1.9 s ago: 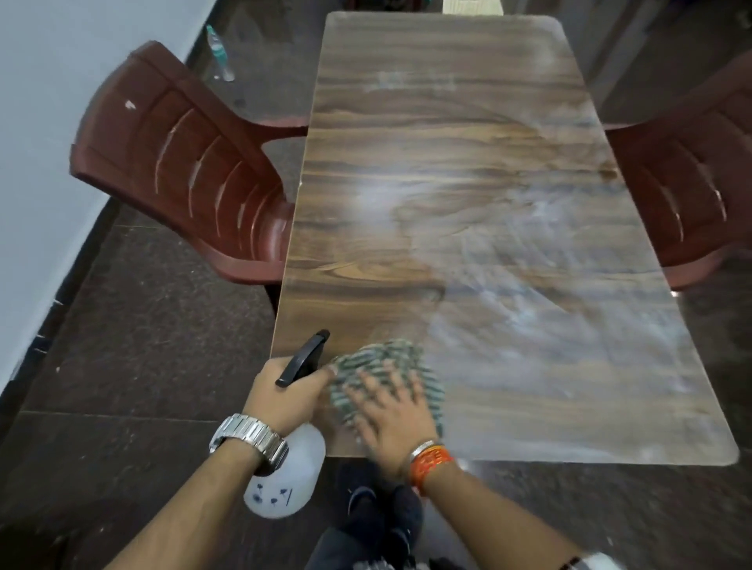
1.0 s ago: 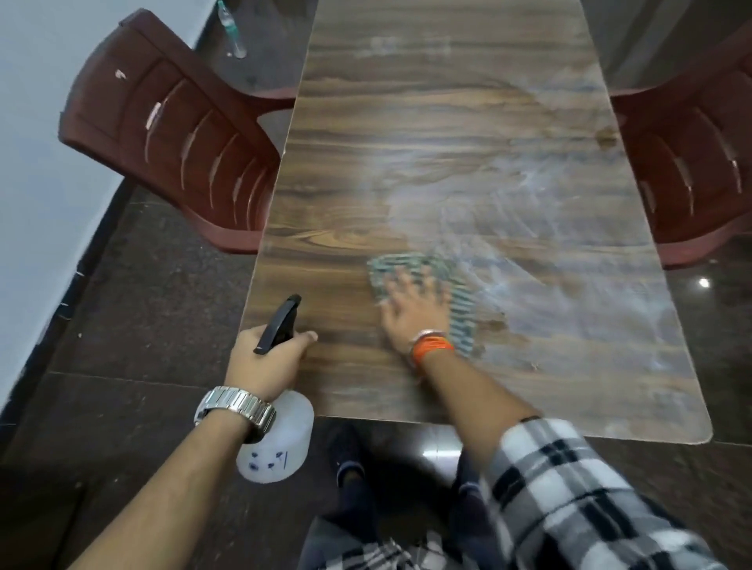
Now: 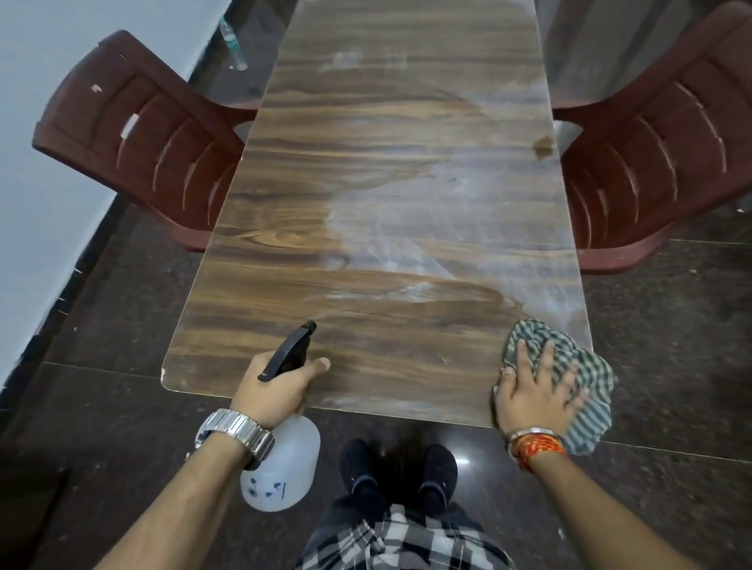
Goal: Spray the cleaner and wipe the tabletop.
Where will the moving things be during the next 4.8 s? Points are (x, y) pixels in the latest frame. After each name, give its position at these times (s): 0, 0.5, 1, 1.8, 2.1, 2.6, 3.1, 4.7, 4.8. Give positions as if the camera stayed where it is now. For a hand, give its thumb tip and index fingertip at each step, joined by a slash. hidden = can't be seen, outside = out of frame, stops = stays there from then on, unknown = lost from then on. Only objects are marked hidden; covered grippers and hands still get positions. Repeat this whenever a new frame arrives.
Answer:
translucent spray bottle with black trigger: (283, 435) (236, 444) (193, 430) (247, 368) (294, 327) (299, 276) (309, 254) hidden (323, 174)
green checked cloth: (557, 383) (290, 366) (461, 348) (395, 302) (355, 267) (465, 182) (357, 178) hidden (424, 154)
left hand: (328, 361)/(307, 381) (280, 365)/(267, 387) (229, 351)/(220, 376) (278, 303)/(266, 325) (310, 267)/(301, 290) (311, 222)/(306, 239) (330, 210)/(317, 221) unknown
right hand: (509, 373)/(525, 349) (247, 415)/(243, 370) (421, 327)/(451, 311) (366, 301)/(374, 286) (316, 295)/(307, 277) (420, 172)/(429, 160) (329, 194)/(317, 181) unknown

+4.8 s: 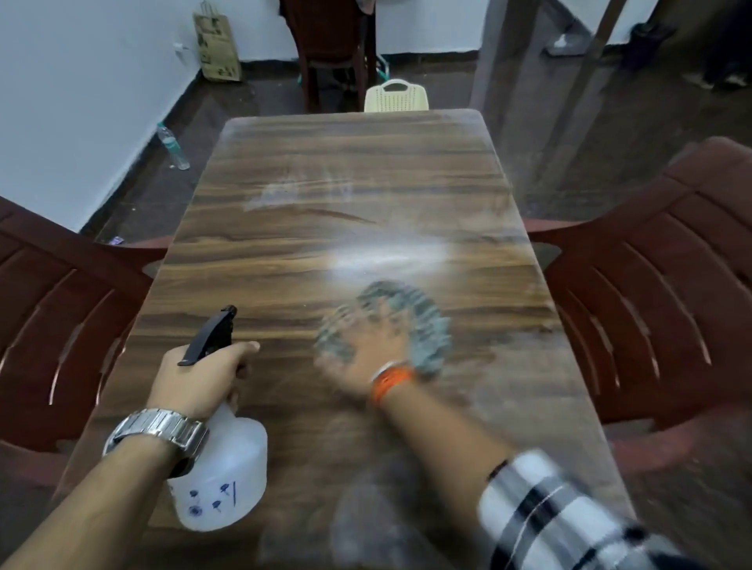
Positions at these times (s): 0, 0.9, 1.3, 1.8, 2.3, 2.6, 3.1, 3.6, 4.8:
translucent spray bottle with black trigger: (220, 443) outside outside outside outside outside outside outside outside
green checked cloth: (385, 331) outside outside outside outside outside outside outside (445, 440)
left hand: (256, 342)/(251, 362) outside outside outside outside outside outside outside outside
right hand: (331, 357)/(343, 318) outside outside unknown

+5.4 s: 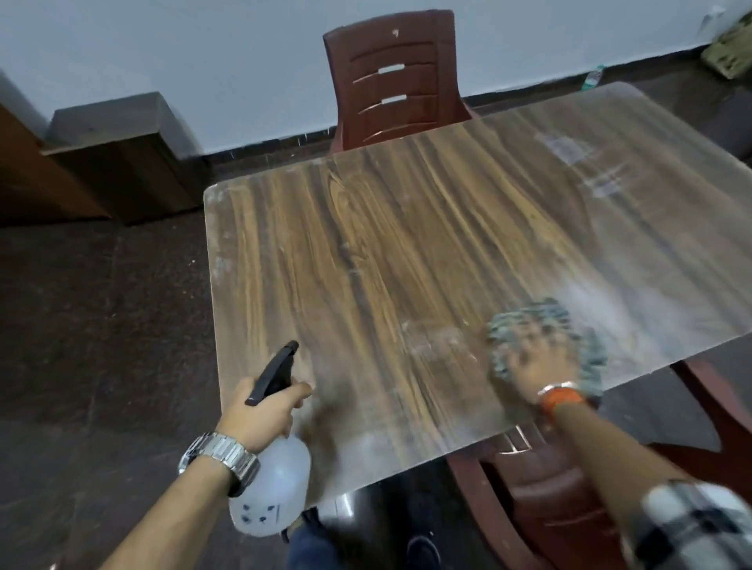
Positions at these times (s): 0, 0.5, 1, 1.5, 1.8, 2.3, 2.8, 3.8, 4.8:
translucent spray bottle with black trigger: (273, 462) (249, 537) outside outside outside outside (187, 452) (140, 304) (285, 488)
green checked cloth: (546, 350) (320, 422) (491, 363) (362, 439) (516, 393) (371, 443) (281, 399) (361, 189) (471, 435)
left hand: (311, 385)/(298, 401) (297, 440)/(272, 468) (246, 465)/(228, 498) (238, 471)/(222, 504) (263, 464)/(247, 493) (250, 461)/(239, 492) (212, 378)/(194, 409) (179, 252)/(164, 266) (332, 474)/(310, 482)
right hand: (508, 346)/(509, 329) (290, 483)/(273, 447) (443, 349)/(458, 329) (333, 483)/(321, 450) (481, 409)/(482, 380) (335, 510)/(336, 471) (259, 448)/(245, 421) (331, 181)/(352, 170) (438, 468)/(426, 418)

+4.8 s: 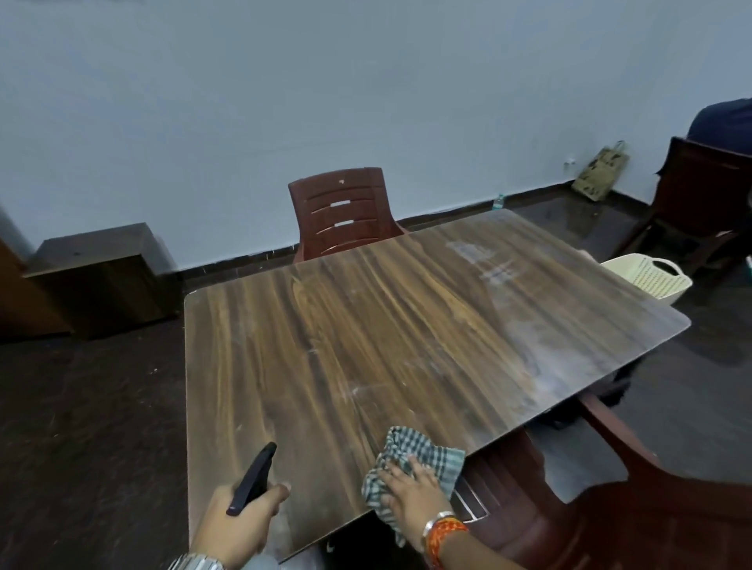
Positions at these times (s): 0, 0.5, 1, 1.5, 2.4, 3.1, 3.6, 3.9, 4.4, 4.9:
translucent spray bottle with black trigger: (251, 505) (255, 519) (484, 524) (544, 438) (623, 391) (566, 304) (555, 288) (553, 277) (566, 288) (629, 318)
green checked cloth: (411, 474) (335, 449) (536, 379) (543, 383) (551, 330) (476, 257) (527, 293) (502, 238) (516, 241) (609, 301)
left hand: (290, 494)/(272, 498) (283, 511)/(272, 465) (471, 442)/(474, 464) (531, 367)/(533, 384) (579, 344)/(579, 354) (553, 291)/(547, 291) (536, 268)/(537, 284) (528, 258)/(534, 262) (544, 258)/(537, 278) (593, 278)/(584, 304)
right hand: (383, 502)/(376, 468) (308, 472)/(299, 450) (511, 381)/(503, 361) (521, 392)/(507, 372) (563, 350)/(532, 351) (475, 264)/(455, 268) (547, 302)/(528, 310) (501, 248)/(486, 249) (516, 255)/(497, 252) (627, 314)/(609, 320)

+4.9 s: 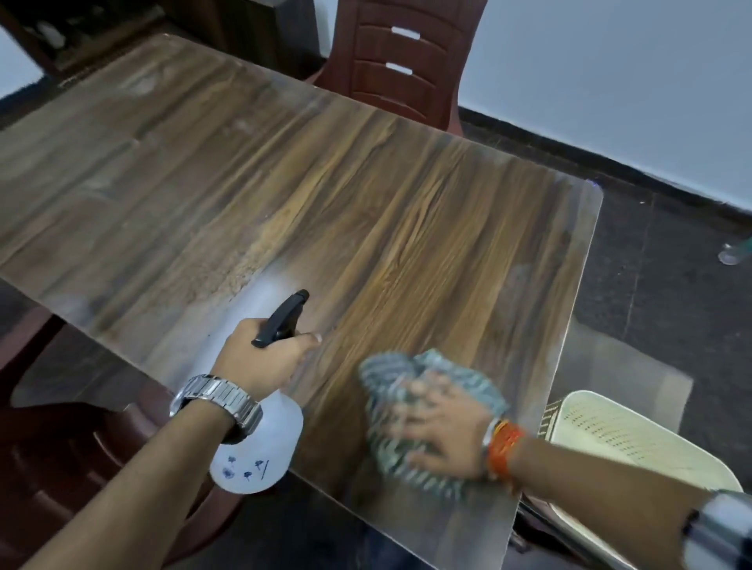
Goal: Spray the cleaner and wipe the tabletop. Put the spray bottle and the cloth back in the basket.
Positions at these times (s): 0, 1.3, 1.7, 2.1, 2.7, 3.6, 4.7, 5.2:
translucent spray bottle with black trigger: (261, 423) (333, 393) (433, 436) (603, 539) (726, 543) (614, 487) stops
green checked cloth: (430, 417) (508, 245) (537, 306) (668, 473) (702, 514) (621, 491) (634, 492) (634, 492)
brown woven placemat: (626, 376) (626, 376) (626, 376) (626, 376) (626, 376) (626, 376) (626, 376) (639, 389)
left hand: (325, 332)/(297, 351) (358, 377)/(326, 331) (450, 370)/(428, 367) (651, 517)/(609, 461) (744, 549)/(728, 495) (596, 493)/(587, 434) outside (687, 382)/(639, 354)
right hand: (408, 455)/(385, 429) (488, 232)/(487, 220) (552, 301)/(550, 276) (727, 504)/(717, 453) outside (687, 534)/(665, 504) outside (666, 364)/(644, 354)

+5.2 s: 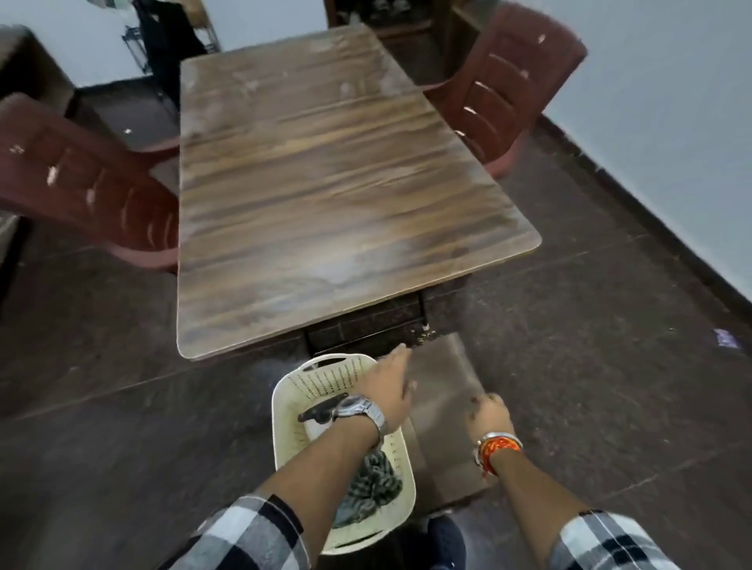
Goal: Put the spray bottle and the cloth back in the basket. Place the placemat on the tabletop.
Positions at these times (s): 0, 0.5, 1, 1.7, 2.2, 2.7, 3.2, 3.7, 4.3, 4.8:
brown woven placemat: (441, 421) (437, 418) (421, 394) (123, 298) (93, 215) (126, 171) (181, 160) (236, 164) (259, 175) (259, 179)
left hand: (412, 378)/(407, 341) (403, 403)/(392, 366) (335, 301)/(291, 287) outside outside outside/(6, 61) (81, 71)/(78, 82) (163, 112)/(158, 120) (209, 147)/(215, 139) (206, 153)/(212, 142)
right hand: (475, 416)/(474, 403) (483, 422)/(489, 419) (458, 379)/(460, 363) (16, 262)/(33, 247) (67, 172)/(90, 173) (141, 114)/(138, 122) (193, 88)/(169, 70) (226, 95)/(244, 84) (223, 139)/(243, 125) (222, 141)/(242, 128)

